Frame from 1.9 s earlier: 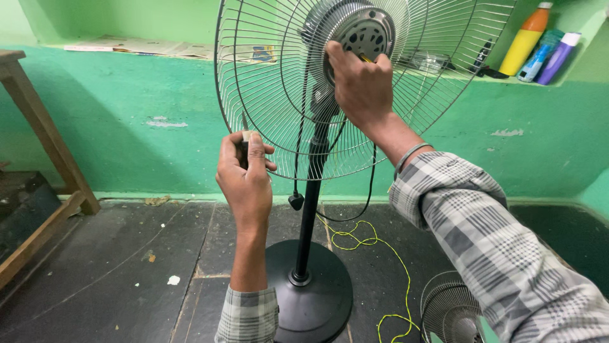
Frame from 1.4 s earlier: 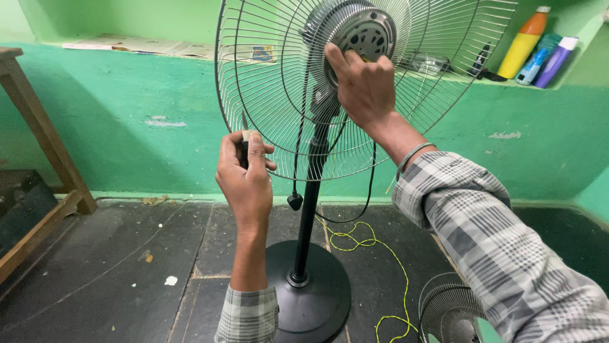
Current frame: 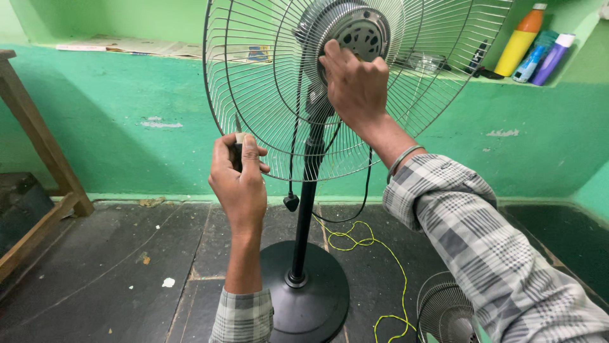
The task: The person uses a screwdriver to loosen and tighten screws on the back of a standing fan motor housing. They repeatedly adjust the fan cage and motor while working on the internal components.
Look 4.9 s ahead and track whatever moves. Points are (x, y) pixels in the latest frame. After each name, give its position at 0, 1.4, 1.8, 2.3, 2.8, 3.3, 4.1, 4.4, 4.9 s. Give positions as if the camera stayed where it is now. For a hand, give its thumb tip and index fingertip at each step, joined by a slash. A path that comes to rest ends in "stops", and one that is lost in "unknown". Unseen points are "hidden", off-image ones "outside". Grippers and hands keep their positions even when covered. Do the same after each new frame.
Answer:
black-handled screwdriver: (238, 149) (237, 148) (238, 149) (239, 149) (243, 151) (237, 141) (258, 141) (253, 141) (252, 140)
left hand: (249, 134)/(252, 139) (247, 134)/(251, 139) (248, 134)/(253, 139) (250, 133)/(254, 138) (255, 137)/(254, 140) (248, 124)/(252, 129) (271, 129)/(267, 130) (267, 128)/(263, 129) (265, 128)/(262, 127)
right hand: (322, 58)/(331, 48) (320, 55)/(334, 53) (323, 57)/(331, 54) (319, 54)/(333, 51) (319, 57)/(332, 57) (319, 57)/(328, 54) (322, 58)/(336, 57) (325, 60)/(340, 52) (324, 58)/(340, 60)

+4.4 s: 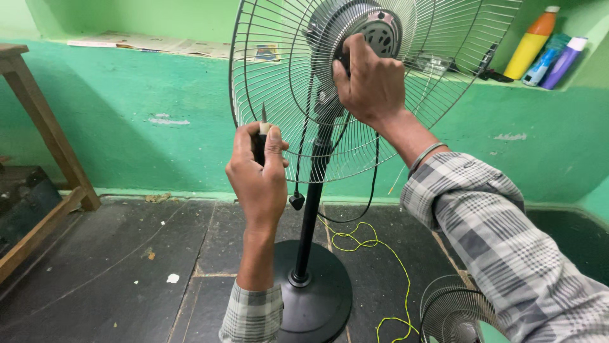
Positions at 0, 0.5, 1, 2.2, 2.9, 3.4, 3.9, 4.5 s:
black-handled screwdriver: (262, 139) (260, 138) (260, 137) (258, 136) (257, 136) (259, 135) (271, 143) (274, 163)
silver wire rear fan guard: (364, 52) (363, 52) (364, 52) (363, 52) (363, 51) (358, 57) (319, 137) (336, 178)
left hand: (276, 127)/(272, 128) (273, 127)/(271, 126) (273, 124)/(271, 125) (270, 123)/(271, 123) (270, 124)/(270, 125) (272, 126)/(271, 126) (287, 135)/(285, 136) (292, 148)/(289, 166)
right hand: (335, 60)/(349, 52) (334, 58)/(349, 60) (343, 65)/(352, 64) (336, 57)/(351, 61) (334, 52)/(351, 62) (341, 62)/(350, 65) (339, 146)/(349, 147) outside

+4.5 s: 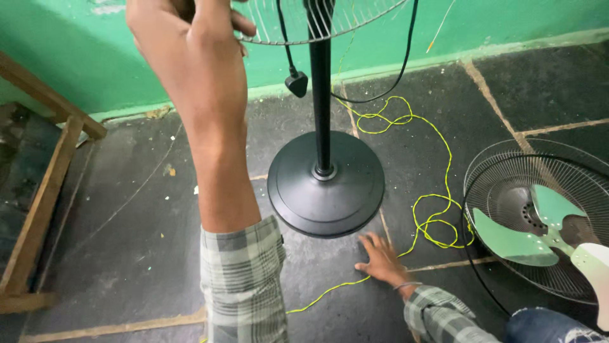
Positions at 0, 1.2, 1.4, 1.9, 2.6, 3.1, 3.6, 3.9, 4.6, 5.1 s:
black-handled screwdriver: (186, 8) outside outside outside outside outside hidden outside hidden hidden
silver wire rear fan guard: (319, 17) outside outside outside hidden hidden hidden hidden hidden hidden
right hand: (358, 267)/(360, 235) (386, 247)/(377, 238) (360, 226)/(356, 220) (352, 133)/(358, 125) outside outside unknown

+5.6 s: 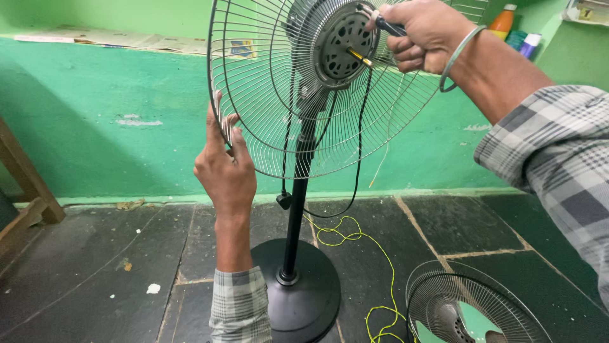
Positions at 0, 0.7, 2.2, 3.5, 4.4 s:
black-handled screwdriver: (390, 26) (389, 22) (380, 12) (390, 14) (391, 11)
right hand: (384, 14)/(373, 28) (386, 6)/(370, 28) (374, 23)/(388, 14) (376, 23)/(402, 17) (380, 17)/(404, 16)

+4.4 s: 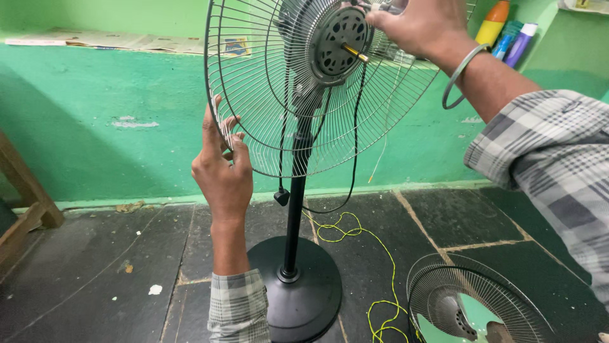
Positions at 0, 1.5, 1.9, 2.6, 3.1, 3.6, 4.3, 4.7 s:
black-handled screwdriver: (383, 10) (380, 21) (377, 22) (381, 22) (381, 20) (381, 26) (375, 15) (375, 18)
right hand: (372, 15)/(397, 14) (376, 2)/(380, 34) (375, 4)/(383, 35) (383, 7)/(382, 28) (378, 6)/(387, 32) (378, 6)/(379, 39) (373, 12)/(387, 31) (375, 14)/(382, 20)

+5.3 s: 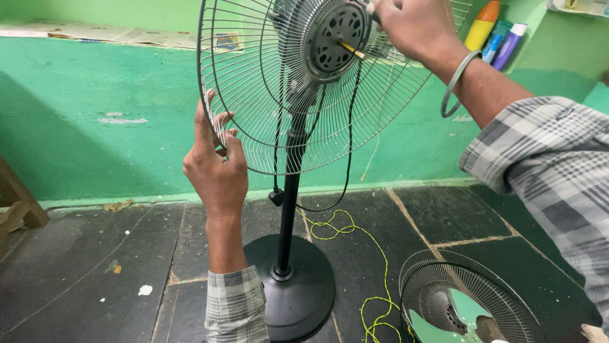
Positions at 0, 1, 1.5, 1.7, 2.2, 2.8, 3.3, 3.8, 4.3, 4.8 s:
black-handled screwdriver: (375, 14) (377, 10) (378, 15) (381, 12) (384, 7) (382, 8) (369, 2) (369, 8) (383, 17) (384, 14)
left hand: (225, 135)/(206, 88) (225, 135)/(206, 88) (229, 134)/(208, 90) (235, 132)/(213, 92) (229, 117)/(225, 109) (248, 125)/(242, 136) (227, 116)/(240, 139) (218, 107)/(227, 130) (216, 105)/(231, 134) (214, 108)/(220, 129)
right hand: (374, 2)/(387, 14) (376, 0)/(392, 20) (373, 8)/(385, 27) (366, 21)/(395, 24) (370, 11)/(389, 12) (366, 8)/(386, 21) (370, 9)/(388, 24) (368, 9)/(385, 27) (377, 7)/(387, 33) (381, 12)/(387, 31)

